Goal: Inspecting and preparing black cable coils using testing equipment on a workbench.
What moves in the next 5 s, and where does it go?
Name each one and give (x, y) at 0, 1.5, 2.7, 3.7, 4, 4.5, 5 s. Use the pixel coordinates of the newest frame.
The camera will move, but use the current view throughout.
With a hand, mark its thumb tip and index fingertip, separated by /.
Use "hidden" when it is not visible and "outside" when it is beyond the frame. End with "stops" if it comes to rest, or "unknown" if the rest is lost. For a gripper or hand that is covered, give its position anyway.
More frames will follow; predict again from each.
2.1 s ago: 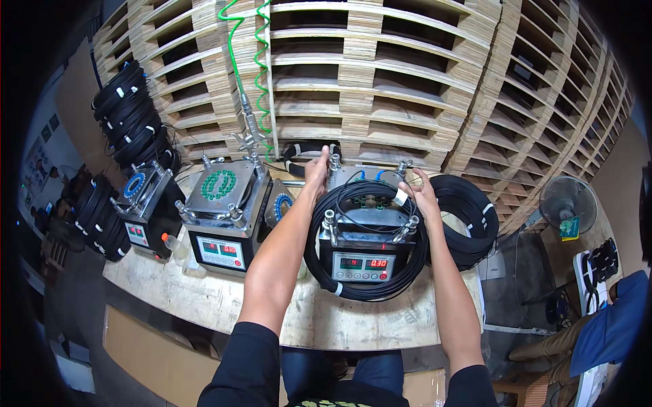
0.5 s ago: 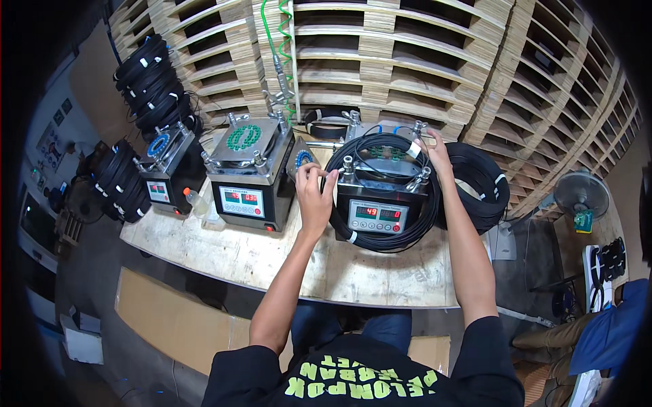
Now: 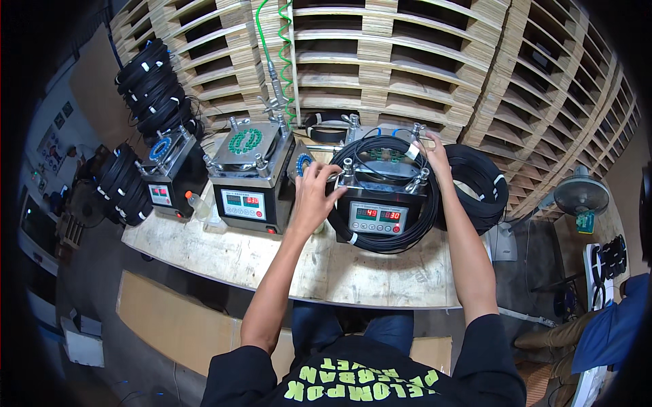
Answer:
metal clamp lever: (417, 182) (430, 188) stops
left hand: (344, 176)/(335, 172) (334, 170)/(330, 151) (334, 170)/(335, 156) (347, 171)/(334, 155) (345, 170)/(334, 155) (336, 178)/(331, 173) (322, 153)/(322, 156)
right hand: (411, 143)/(425, 132) (439, 186)/(440, 188) (393, 229)/(397, 226) (443, 189)/(434, 191) (443, 189)/(433, 191) (437, 187)/(439, 183) (445, 169)/(438, 180)

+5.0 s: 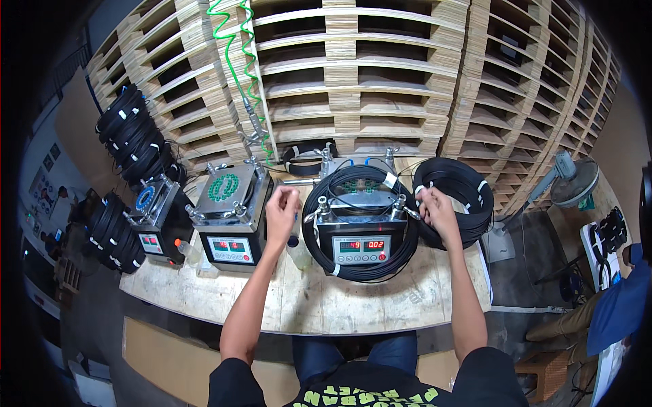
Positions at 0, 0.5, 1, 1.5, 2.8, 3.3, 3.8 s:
left hand: (298, 193)/(298, 196) (320, 146)/(324, 158) (321, 147)/(317, 152) (330, 146)/(315, 150) (327, 141)/(323, 150) (319, 146)/(316, 155) (324, 143)/(322, 153)
right hand: (422, 190)/(418, 202) (394, 146)/(394, 152) (394, 144)/(396, 151) (393, 140)/(395, 145) (402, 141)/(395, 151) (407, 141)/(396, 152) (409, 144)/(401, 163)

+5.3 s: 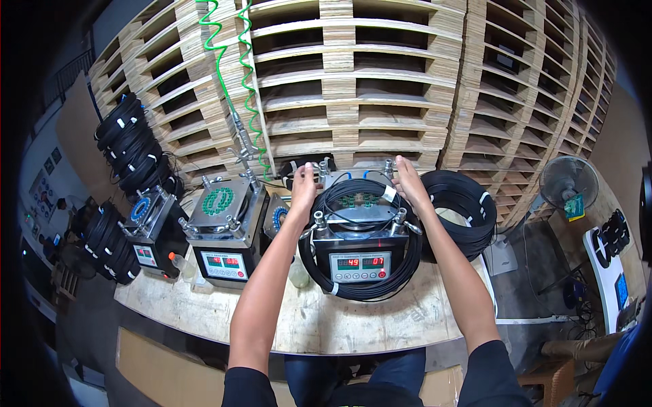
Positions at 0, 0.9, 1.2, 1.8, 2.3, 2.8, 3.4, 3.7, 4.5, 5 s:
left hand: (310, 163)/(311, 166) (308, 165)/(307, 169) (310, 165)/(309, 170) (310, 163)/(308, 168) (308, 164)/(303, 169) (311, 162)/(300, 165) (309, 162)/(297, 165) (310, 165)/(301, 169) (310, 164)/(295, 167) (314, 164)/(304, 163)
right hand: (398, 157)/(394, 160) (401, 156)/(395, 156) (407, 159)/(397, 167) (411, 160)/(397, 166) (408, 161)/(395, 171) (410, 159)/(404, 162) (413, 160)/(408, 157) (406, 160)/(405, 157) (405, 159)/(409, 151) (400, 162)/(402, 159)

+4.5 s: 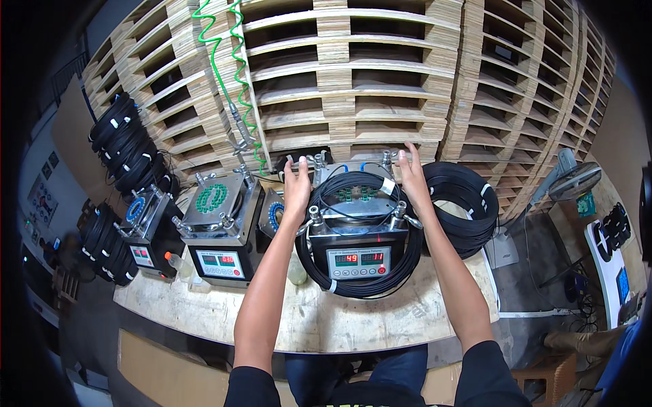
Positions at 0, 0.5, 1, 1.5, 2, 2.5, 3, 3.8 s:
right hand: (402, 151)/(406, 142) (397, 154)/(399, 150) (400, 152)/(398, 147) (403, 151)/(398, 147) (407, 149)/(406, 146) (409, 152)/(403, 149) (401, 153)/(399, 150) (406, 153)/(397, 156)

